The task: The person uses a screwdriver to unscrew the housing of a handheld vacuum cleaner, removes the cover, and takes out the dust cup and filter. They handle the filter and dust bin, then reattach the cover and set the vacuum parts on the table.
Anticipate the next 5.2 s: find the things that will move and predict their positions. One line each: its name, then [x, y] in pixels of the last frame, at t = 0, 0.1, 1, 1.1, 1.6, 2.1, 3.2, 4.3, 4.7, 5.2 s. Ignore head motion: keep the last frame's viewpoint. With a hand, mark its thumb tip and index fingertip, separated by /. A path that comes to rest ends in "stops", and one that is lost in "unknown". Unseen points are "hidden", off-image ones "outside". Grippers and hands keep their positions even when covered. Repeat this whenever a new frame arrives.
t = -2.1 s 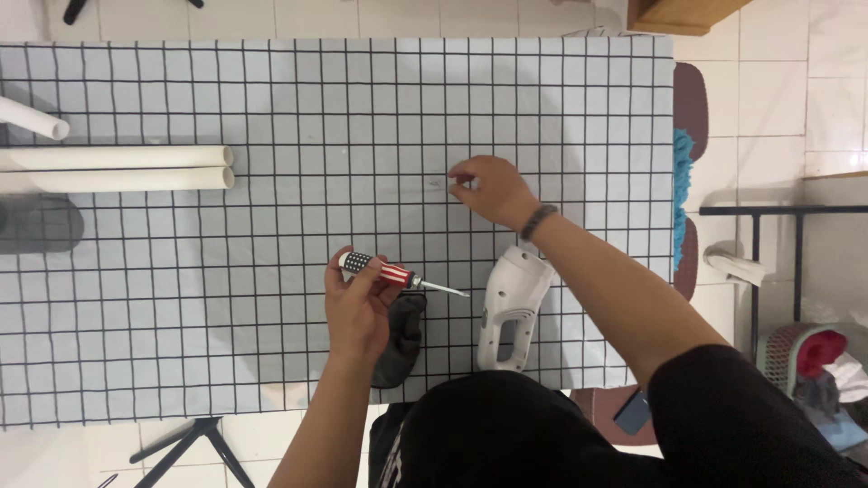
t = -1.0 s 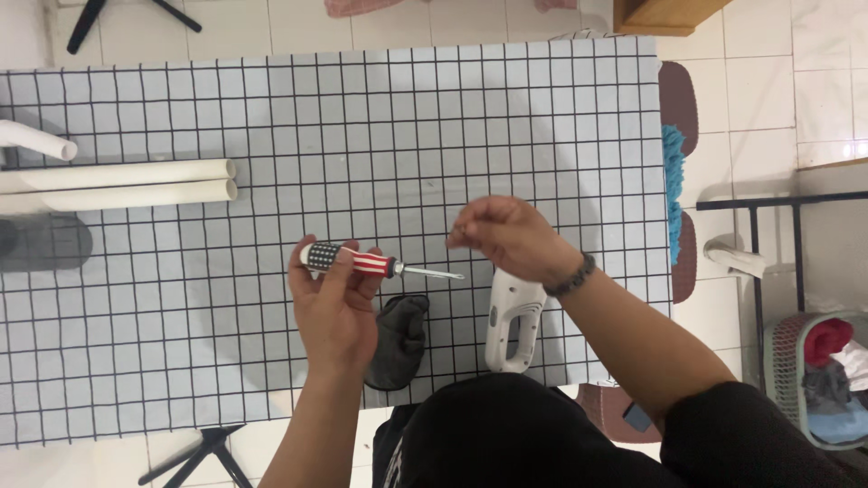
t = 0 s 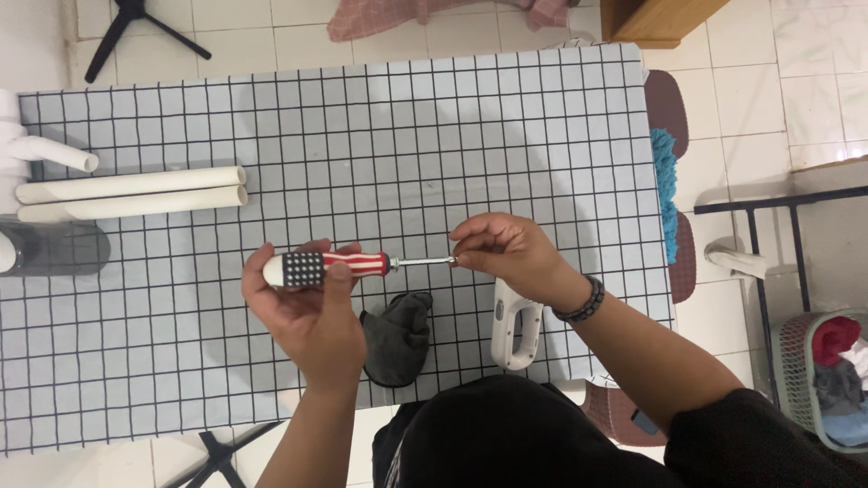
flag-patterned screwdriver: [353, 264] [357, 269] [380, 272] [387, 272] [414, 282] [438, 320] [479, 340] [519, 347] [510, 379] [524, 426]
white handheld vacuum body: [517, 320] [517, 320] [517, 320] [517, 320] [517, 320] [517, 320] [534, 310] [580, 274] [582, 291] [550, 306]
small metal screw: [453, 259] [452, 258] [471, 252] [474, 254] [494, 255] [502, 266] [492, 276] [528, 280] [523, 313] [543, 336]
left hand: [339, 267]/[274, 244] [349, 276]/[280, 254] [353, 270]/[327, 264] [358, 268]/[335, 263] [373, 277]/[378, 281] [432, 346]/[415, 325] [491, 358]/[473, 325] [533, 371]/[514, 331] [525, 406]/[506, 359] [539, 462]/[520, 400]
right hand: [466, 259]/[454, 239] [462, 258]/[453, 239] [471, 264]/[465, 226] [467, 271]/[461, 223] [445, 286]/[431, 261] [464, 312]/[452, 304] [534, 291]/[545, 239] [623, 264]/[613, 224] [636, 294]/[639, 226] [613, 304]/[612, 249]

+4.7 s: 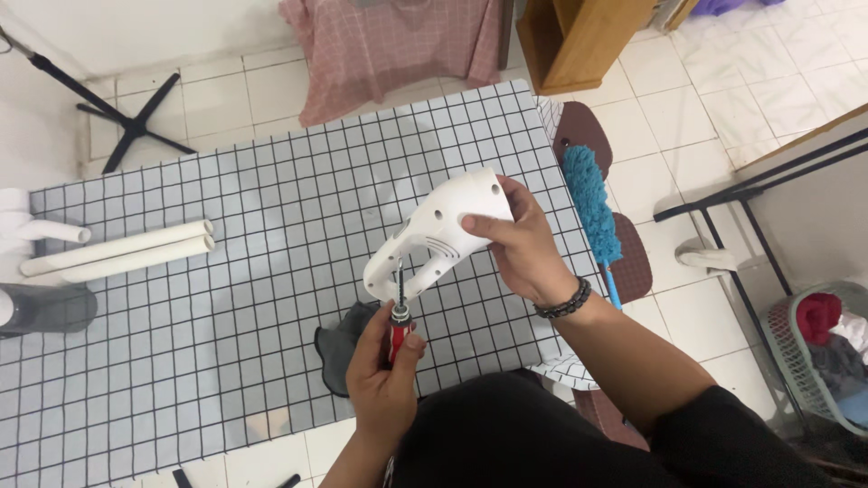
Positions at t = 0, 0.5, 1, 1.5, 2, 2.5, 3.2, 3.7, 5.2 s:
flag-patterned screwdriver: [400, 320] [398, 342] [451, 343] [458, 329] [453, 323] [447, 319] [438, 327] [431, 301] [447, 356]
white handheld vacuum body: [441, 233] [407, 258] [426, 245] [448, 225] [448, 220] [444, 224] [438, 244] [437, 243] [434, 271]
small metal screw: [401, 262] [398, 261] [466, 247] [475, 234] [470, 232] [461, 238] hidden hidden hidden
left hand: [414, 340]/[396, 305] [413, 370]/[393, 322] [462, 386]/[448, 321] [468, 374]/[454, 312] [464, 362]/[449, 304] [457, 355]/[446, 296] [443, 349]/[443, 300] [426, 341]/[420, 301] [444, 369]/[450, 347]
right hand: [468, 220]/[479, 178] [447, 227]/[457, 197] [437, 247]/[487, 188] [441, 255]/[509, 175] [435, 256]/[505, 176] [431, 260]/[499, 182] [429, 279]/[489, 202] [446, 278]/[483, 203] [443, 304]/[462, 238]

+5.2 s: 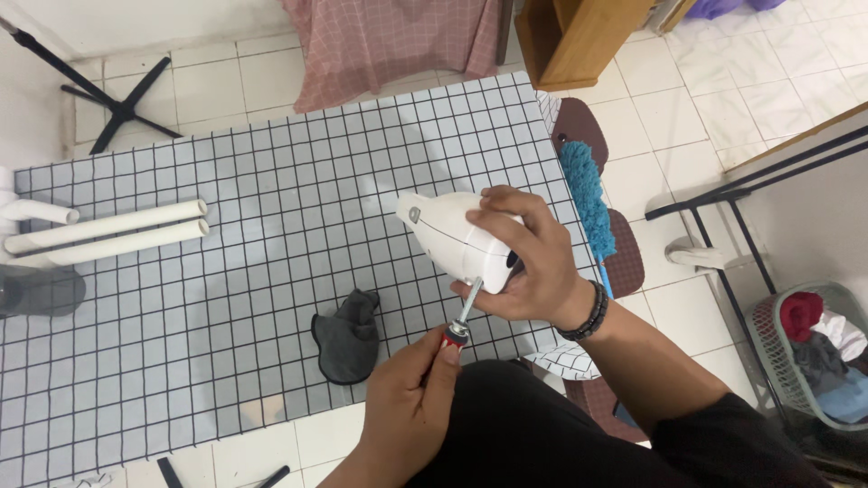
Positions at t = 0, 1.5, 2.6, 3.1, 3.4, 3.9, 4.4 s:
flag-patterned screwdriver: [456, 336] [459, 338] [439, 334] [442, 357] [445, 369] [449, 339] [447, 349]
white handheld vacuum body: [458, 237] [452, 241] [452, 250] [458, 252] [454, 260] [463, 253] [459, 259]
left hand: [453, 349]/[458, 327] [452, 347]/[469, 350] [435, 352]/[438, 345] [419, 354]/[453, 355] [433, 359]/[464, 364] [437, 358]/[440, 331] [447, 360]/[453, 346]
right hand: [453, 283]/[476, 214] [449, 283]/[468, 226] [446, 289]/[466, 235] [456, 291]/[478, 241] [450, 301]/[474, 250] [456, 286]/[485, 233] [454, 294]/[477, 242]

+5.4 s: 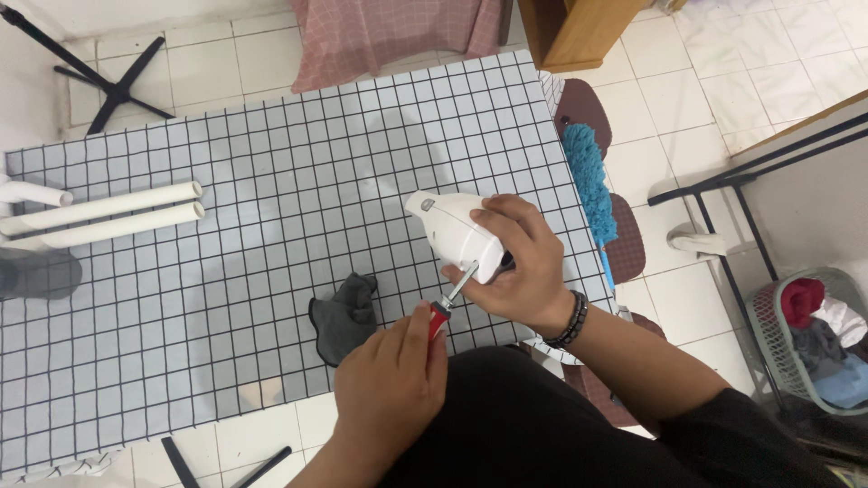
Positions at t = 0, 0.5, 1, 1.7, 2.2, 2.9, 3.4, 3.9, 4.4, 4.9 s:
flag-patterned screwdriver: [438, 314] [437, 339] [439, 323] [381, 309] [360, 290] [378, 241] [365, 237] [360, 234] [345, 213] [354, 222]
white handheld vacuum body: [457, 233] [456, 237] [461, 234] [440, 268] [425, 280] [432, 262] [437, 268] stops
small metal screw: hidden hidden hidden hidden hidden [347, 146] [347, 146] [343, 146] [343, 143] [364, 154]
left hand: [444, 336]/[429, 308] [427, 324]/[457, 336] [449, 335]/[441, 288] [384, 330]/[380, 284] [366, 295]/[368, 261] [383, 242]/[379, 224] [370, 237]/[364, 220] [365, 234]/[359, 219] [355, 218]/[348, 195] [360, 240]/[355, 198]
right hand: [448, 266]/[476, 213] [451, 273]/[478, 220] [452, 269]/[476, 221] [448, 264]/[451, 213] [422, 263]/[415, 230] [411, 227]/[404, 205] [350, 171]/[356, 159] [341, 157]/[345, 158] [358, 155]/[358, 155] [390, 175]/[376, 159]

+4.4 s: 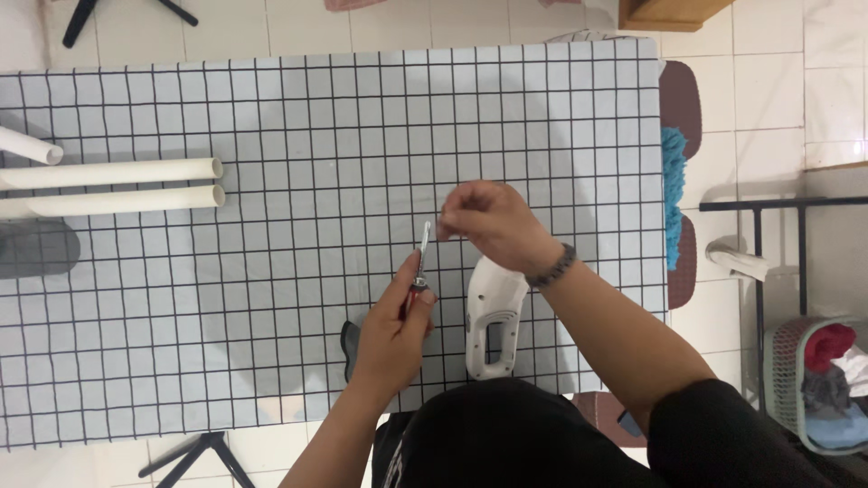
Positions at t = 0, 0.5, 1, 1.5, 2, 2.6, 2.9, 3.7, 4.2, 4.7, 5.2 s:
flag-patterned screwdriver: [416, 285] [450, 361] [434, 414] [427, 423] [422, 436] [427, 439] [445, 451] [416, 381] [418, 370] [421, 384] [431, 405]
white handheld vacuum body: [494, 312] [494, 312] [494, 312] [494, 312] [494, 312] [494, 312] [494, 312] [496, 313] [476, 314] [480, 304] [507, 293]
small metal screw: [441, 226] [495, 314] [486, 393] [469, 442] outside [467, 412] [487, 411] [459, 337] [450, 318] [460, 333] [478, 369]
left hand: [431, 299]/[420, 255] [455, 386]/[455, 329] [439, 440]/[443, 383] [407, 468]/[422, 419] [402, 485]/[421, 432] [431, 460]/[440, 404] [450, 470]/[452, 406] [413, 403]/[422, 368] [413, 393]/[424, 360] [410, 410]/[423, 374] [420, 441]/[433, 396]
right hand: [446, 215]/[444, 214] [500, 294]/[490, 275] [493, 350]/[477, 329] [479, 387]/[465, 367] [469, 423]/[450, 410] [460, 455]/[439, 405] [461, 422]/[444, 416] [533, 294]/[550, 284] [457, 312]/[487, 289] [466, 326]/[488, 283] [500, 352]/[517, 283]

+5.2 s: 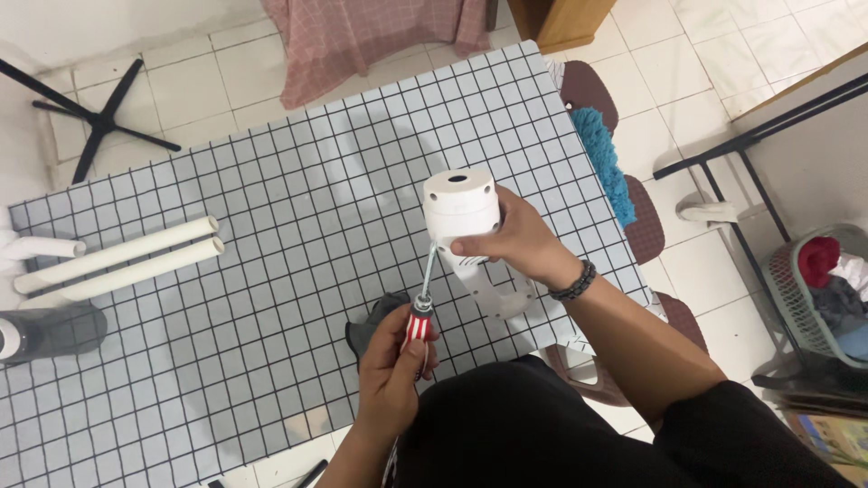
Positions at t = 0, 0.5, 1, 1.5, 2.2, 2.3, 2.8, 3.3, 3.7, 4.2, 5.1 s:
flag-patterned screwdriver: [420, 314] [426, 313] [445, 307] [446, 310] [430, 304] [431, 299] [435, 317] [431, 315] [438, 328] [434, 316] [432, 324]
white handheld vacuum body: [467, 230] [461, 228] [476, 220] [484, 226] [474, 244] [473, 245] [469, 246] [471, 250] [474, 256] [480, 258] [468, 262]
small metal screw: [434, 244] [452, 229] [482, 212] hidden hidden hidden hidden hidden hidden hidden hidden
left hand: [418, 344]/[421, 309] [428, 340]/[425, 306] [450, 334]/[449, 302] [437, 333]/[447, 309] [428, 328]/[418, 298] [425, 326]/[419, 297] [414, 327]/[437, 334] [434, 331]/[419, 304] [414, 334]/[448, 349] [438, 330]/[422, 322] [443, 338]/[419, 323]
right hand: [459, 248]/[462, 204] [450, 251]/[464, 190] [451, 256]/[490, 173] [462, 256]/[499, 173] [455, 265]/[493, 188] [453, 266]/[494, 191] [457, 269]/[489, 189] [458, 269]/[487, 196] [463, 271]/[491, 198] [465, 274]/[499, 200] [456, 277]/[488, 209]

